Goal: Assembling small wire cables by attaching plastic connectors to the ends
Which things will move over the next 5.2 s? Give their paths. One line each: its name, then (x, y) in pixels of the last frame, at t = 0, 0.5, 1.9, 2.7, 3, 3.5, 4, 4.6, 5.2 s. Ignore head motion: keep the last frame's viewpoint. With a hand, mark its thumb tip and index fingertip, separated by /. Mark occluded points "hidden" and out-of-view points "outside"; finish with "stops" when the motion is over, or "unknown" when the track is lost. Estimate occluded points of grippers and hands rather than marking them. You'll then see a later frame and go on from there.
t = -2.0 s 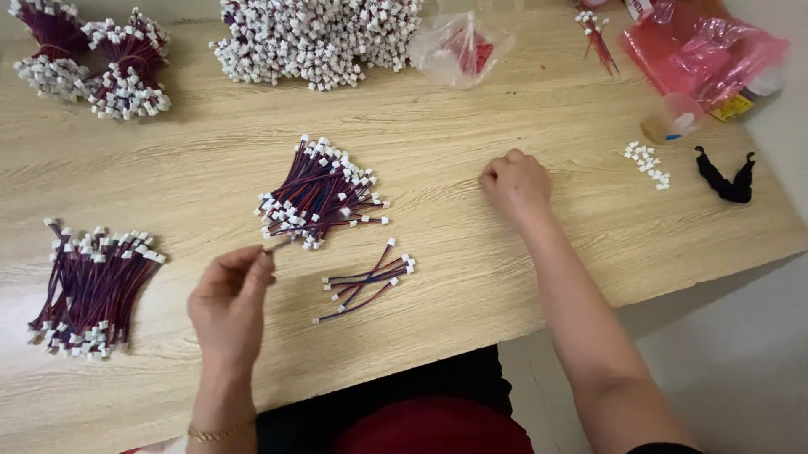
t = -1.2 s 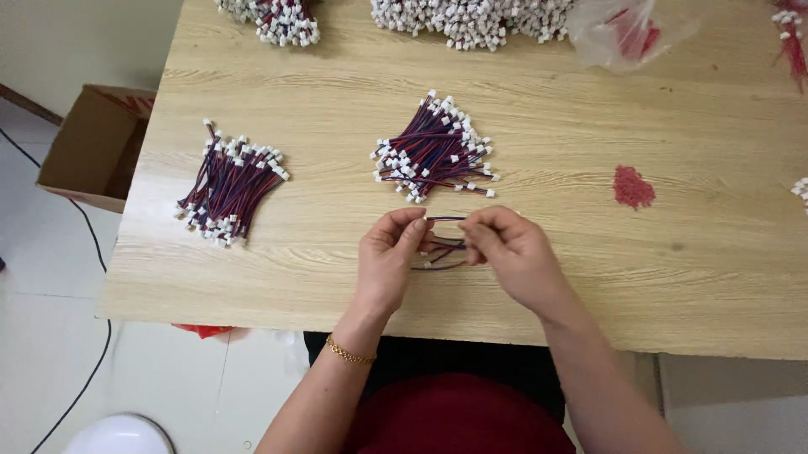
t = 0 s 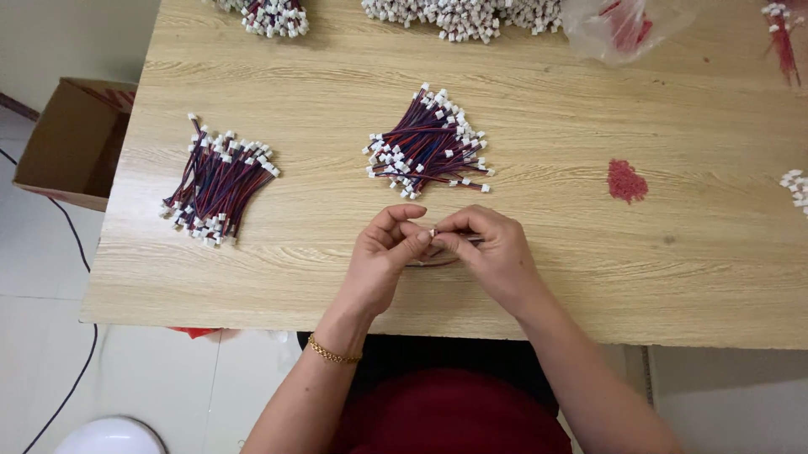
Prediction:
red and blue cable with white connectors: hidden hidden (406, 187) (444, 218) (446, 216) (447, 216) (456, 237) (460, 238) (453, 238)
left hand: (427, 233)/(421, 211) (425, 233)/(419, 209) (373, 199)/(375, 177) (397, 218)/(398, 210) (400, 219)/(400, 209) (418, 221)/(419, 212) (426, 232)/(420, 213) (437, 231)/(434, 212) (428, 235)/(433, 217)
right hand: (434, 237)/(436, 231) (438, 240)/(434, 232) (636, 219)/(632, 204) (603, 215)/(606, 213) (616, 208)/(613, 207) (456, 230)/(455, 214) (436, 234)/(434, 228) (440, 234)/(444, 226) (440, 234)/(427, 227)

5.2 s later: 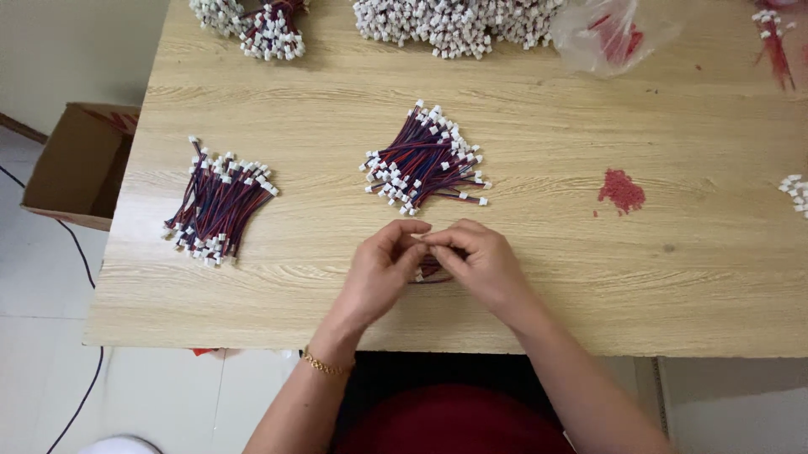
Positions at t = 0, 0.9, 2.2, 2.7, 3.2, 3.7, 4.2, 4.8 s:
red and blue cable with white connectors: hidden (411, 149) (461, 225) (446, 230) (460, 246) (461, 248) (457, 249) hidden
left hand: (423, 248)/(429, 231) (369, 152)/(372, 147) (422, 227)/(424, 216) (427, 232)/(421, 218) (433, 240)/(425, 221) (435, 241)/(431, 223) (430, 244)/(429, 225) (365, 170)/(367, 164)
right hand: (436, 247)/(422, 241) (594, 215)/(601, 213) (448, 252)/(451, 243) (450, 237)/(447, 227) (439, 245)/(437, 235) (438, 248)/(441, 240) (437, 255)/(430, 243) (518, 235)/(512, 227)

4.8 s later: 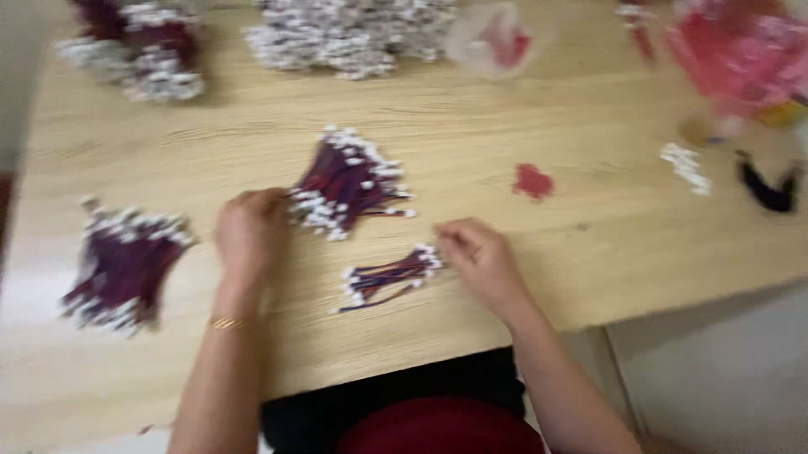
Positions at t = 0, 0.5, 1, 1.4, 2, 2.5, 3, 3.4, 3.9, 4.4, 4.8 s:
red and blue cable with white connectors: hidden (323, 218) (381, 242) (352, 251) (370, 249) (375, 259) (363, 265) hidden hidden hidden hidden
red and blue cable with white connectors: hidden hidden hidden hidden hidden hidden hidden hidden (293, 159) (344, 220) (393, 241)
left hand: (283, 202)/(285, 195) (307, 240)/(299, 233) (343, 262)/(344, 247) (336, 255)/(337, 246) (344, 255)/(337, 241) (350, 262)/(340, 247) (342, 272)/(344, 256) (283, 206)/(278, 197) (262, 197)/(258, 200) (318, 245)/(320, 235) (353, 251)/(355, 240)
right hand: (442, 242)/(435, 235) (540, 206)/(547, 204) (469, 232)/(477, 227) (355, 251)/(353, 242) (344, 258)/(344, 245) (351, 267)/(351, 259) (353, 271)/(341, 267) (406, 249)/(397, 240) (548, 216)/(537, 210) (524, 215)/(529, 213) (419, 250)/(419, 238)

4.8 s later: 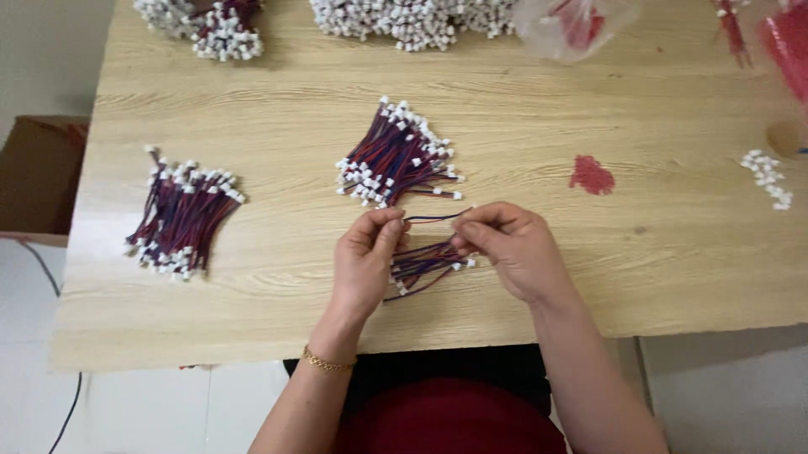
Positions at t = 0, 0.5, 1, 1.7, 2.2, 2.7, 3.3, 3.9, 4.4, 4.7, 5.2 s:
red and blue cable with white connectors: (438, 218) (426, 227) (429, 235) (436, 235) (429, 237) (431, 237) (432, 239) (434, 248) hidden hidden hidden
red and blue cable with white connectors: hidden hidden hidden hidden hidden hidden hidden hidden (380, 147) (390, 162) (405, 195)
left hand: (396, 224)/(400, 213) (393, 224)/(398, 216) (398, 231)/(391, 216) (404, 233)/(399, 219) (394, 231)/(388, 219) (396, 232)/(391, 220) (401, 240)/(397, 225) (392, 189)/(381, 174) (351, 170)/(349, 157) (358, 173)/(350, 164) (360, 207)/(353, 201)
right hand: (464, 230)/(466, 218) (411, 232)/(408, 221) (405, 234)/(401, 225) (413, 238)/(413, 230) (403, 232)/(403, 227) (403, 234)/(400, 226) (411, 242)/(403, 233) (399, 257)/(398, 250) (588, 206)/(590, 191) (576, 197)/(583, 192) (576, 210)/(573, 198)

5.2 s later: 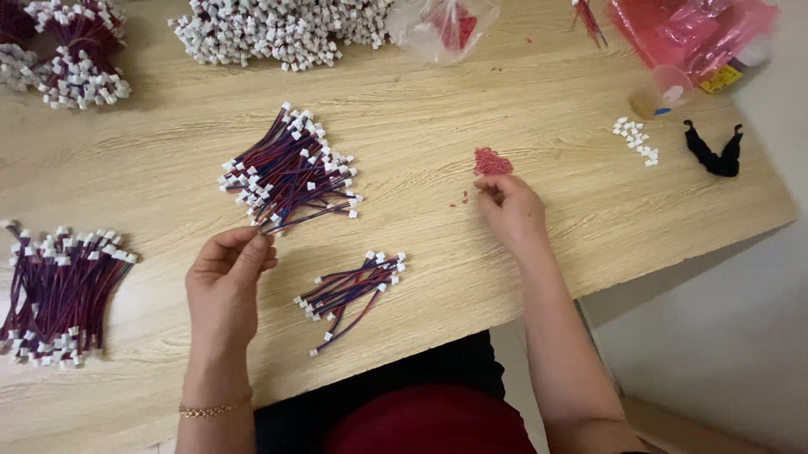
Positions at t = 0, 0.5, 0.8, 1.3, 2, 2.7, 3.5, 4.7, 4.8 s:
red and blue cable with white connectors: (309, 217) (338, 235) (339, 239) (330, 233) (322, 249) (333, 253) (327, 259) (347, 262) (347, 262)
left hand: (262, 239)/(254, 234) (290, 252)/(285, 243) (291, 256)/(287, 247) (289, 252)/(287, 242) (293, 256)/(283, 242) (307, 259)/(296, 241) (274, 263)/(269, 250) (297, 259)/(290, 251) (299, 260)/(293, 250)
right hand: (482, 198)/(476, 187) (463, 205)/(465, 200) (467, 202)/(471, 200) (352, 251)/(345, 242) (295, 256)/(293, 250) (303, 258)/(305, 252) (329, 262)/(323, 258) (453, 205)/(458, 205) (450, 208)/(455, 205)

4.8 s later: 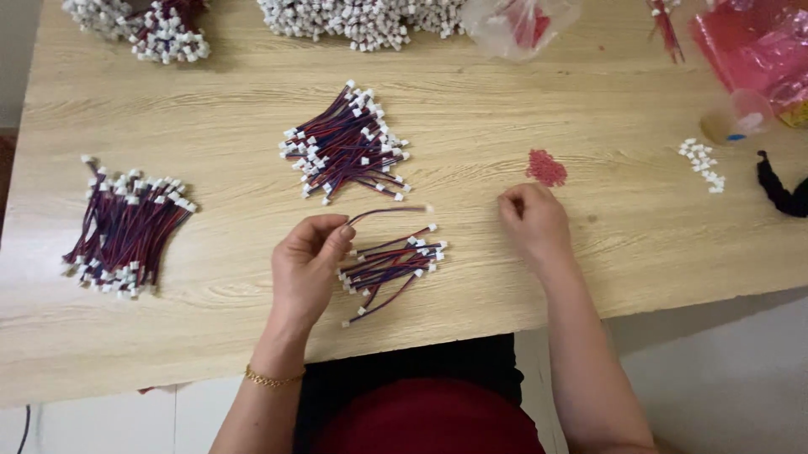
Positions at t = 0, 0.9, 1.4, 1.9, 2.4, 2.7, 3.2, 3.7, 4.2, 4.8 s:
red and blue cable with white connectors: (386, 209) (386, 231) (394, 236) (399, 241) (388, 242) (395, 241) (395, 241) (395, 241) hidden hidden
red and blue cable with white connectors: hidden hidden hidden hidden hidden hidden (352, 174) (362, 213) (382, 217) (388, 232)
left hand: (350, 232)/(345, 222) (351, 230)/(345, 214) (358, 236)/(352, 217) (363, 244)/(356, 221) (358, 246)/(353, 234) (332, 215)/(315, 207) (328, 194)/(321, 184) (325, 227)/(325, 221) (349, 224)/(351, 213) (360, 233)/(350, 214)
right hand: (501, 205)/(505, 203) (361, 231)/(358, 224) (365, 239)/(365, 232) (371, 249)/(368, 244) (385, 239)/(373, 225) (495, 200)/(493, 188) (517, 201)/(524, 195) (521, 195)/(523, 196) (400, 228)/(401, 209) (365, 237)/(360, 229)

